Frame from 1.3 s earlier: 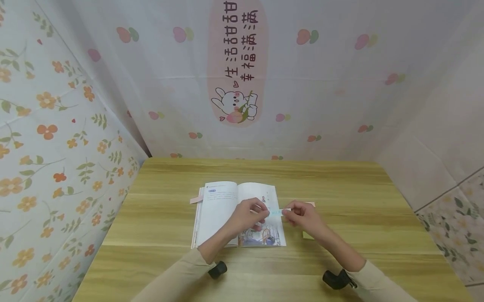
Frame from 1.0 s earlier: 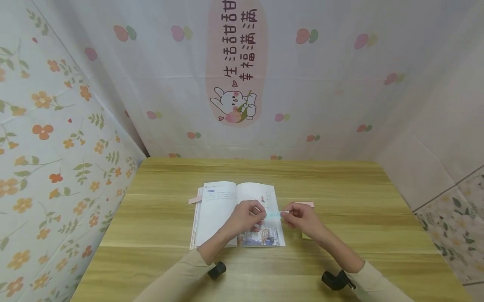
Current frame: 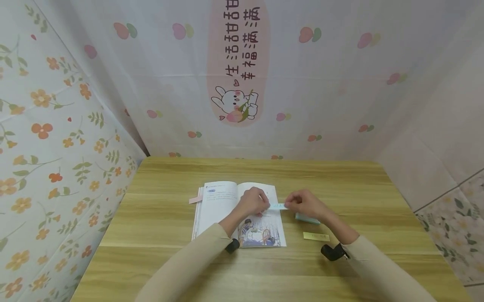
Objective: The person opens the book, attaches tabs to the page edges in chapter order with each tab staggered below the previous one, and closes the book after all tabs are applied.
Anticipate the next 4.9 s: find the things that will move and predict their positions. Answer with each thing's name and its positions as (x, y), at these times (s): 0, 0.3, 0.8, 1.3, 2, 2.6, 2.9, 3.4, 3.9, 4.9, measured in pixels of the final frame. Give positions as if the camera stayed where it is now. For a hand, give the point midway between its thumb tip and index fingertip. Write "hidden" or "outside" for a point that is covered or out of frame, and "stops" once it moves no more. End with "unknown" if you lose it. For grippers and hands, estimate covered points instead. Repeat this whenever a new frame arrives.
left hand: (270, 206) (271, 205) (272, 204) (273, 204) (273, 204) (273, 206) (273, 205) (273, 205) (273, 212) (259, 224)
right hand: (288, 207) (289, 205) (290, 204) (291, 204) (291, 205) (291, 205) (291, 205) (291, 205) (284, 201) (277, 208)

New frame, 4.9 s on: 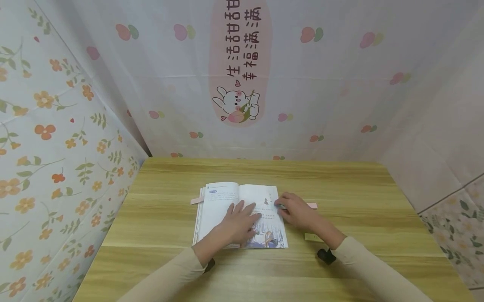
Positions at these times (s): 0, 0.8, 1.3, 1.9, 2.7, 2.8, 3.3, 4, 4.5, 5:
left hand: (260, 225) (250, 233) (252, 233) (251, 237) (258, 235) stops
right hand: (279, 209) (274, 221) (273, 221) (279, 217) (296, 218) (297, 218) (303, 218) (308, 219) (314, 218) (322, 217)

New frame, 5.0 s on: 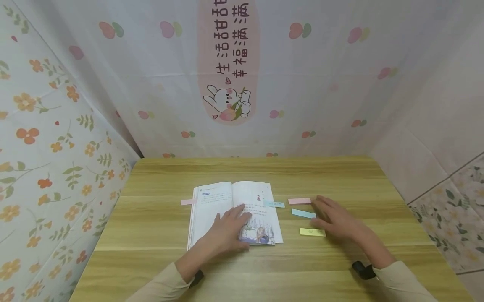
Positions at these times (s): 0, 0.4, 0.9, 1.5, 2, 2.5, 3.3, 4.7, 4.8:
light blue sticky tab: (275, 204) (275, 204) (275, 204) (275, 197) (277, 195) (275, 203) (273, 190) (265, 196) (264, 195)
left hand: (253, 232) (250, 229) (249, 229) (247, 228) (252, 228) (268, 233) (261, 226) (240, 228) (240, 228)
right hand: (316, 211) (316, 212) (301, 216) (281, 222) (281, 222) (285, 221) (283, 220) (272, 189) (274, 188)

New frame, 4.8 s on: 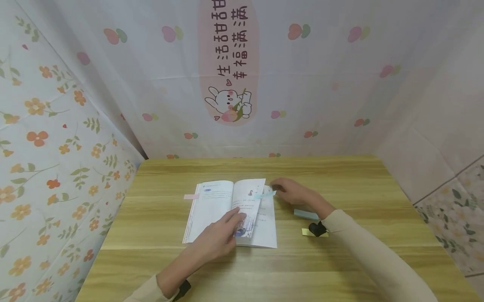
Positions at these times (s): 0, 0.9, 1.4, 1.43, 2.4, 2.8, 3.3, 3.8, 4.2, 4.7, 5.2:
light blue sticky tab: (265, 195) (275, 204) (275, 204) (275, 204) (275, 204) (275, 204) (275, 204) (275, 204) (275, 204) (275, 194) (192, 189)
left hand: (241, 227) (257, 235) (253, 234) (253, 234) (254, 234) (254, 234) (258, 237) (268, 241) (267, 237) (247, 226) (203, 233)
right hand: (276, 188) (282, 191) (281, 192) (281, 192) (274, 190) (272, 188) (271, 188) (272, 187) (272, 188) (273, 184) (262, 188)

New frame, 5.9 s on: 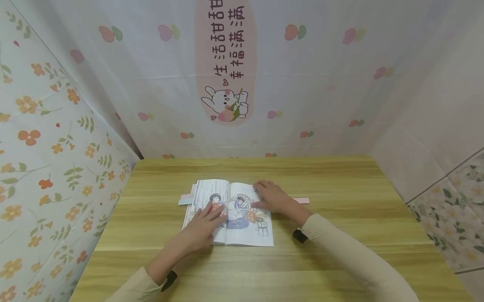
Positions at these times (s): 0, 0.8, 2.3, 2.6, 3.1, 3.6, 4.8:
light blue sticky tab: (186, 201) (183, 211) stops
left hand: (220, 225) (240, 231) (249, 237) stops
right hand: (255, 196) (255, 196) (258, 193) (262, 190) stops

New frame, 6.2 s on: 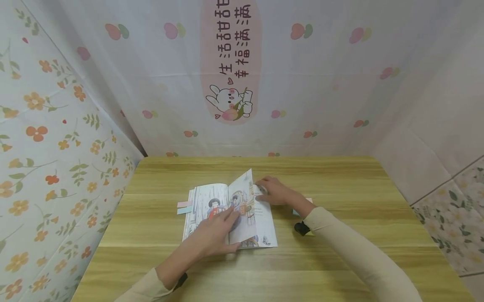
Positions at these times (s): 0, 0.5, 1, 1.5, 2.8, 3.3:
left hand: (244, 228) (255, 222) (256, 216) (251, 212) (246, 231) (252, 236)

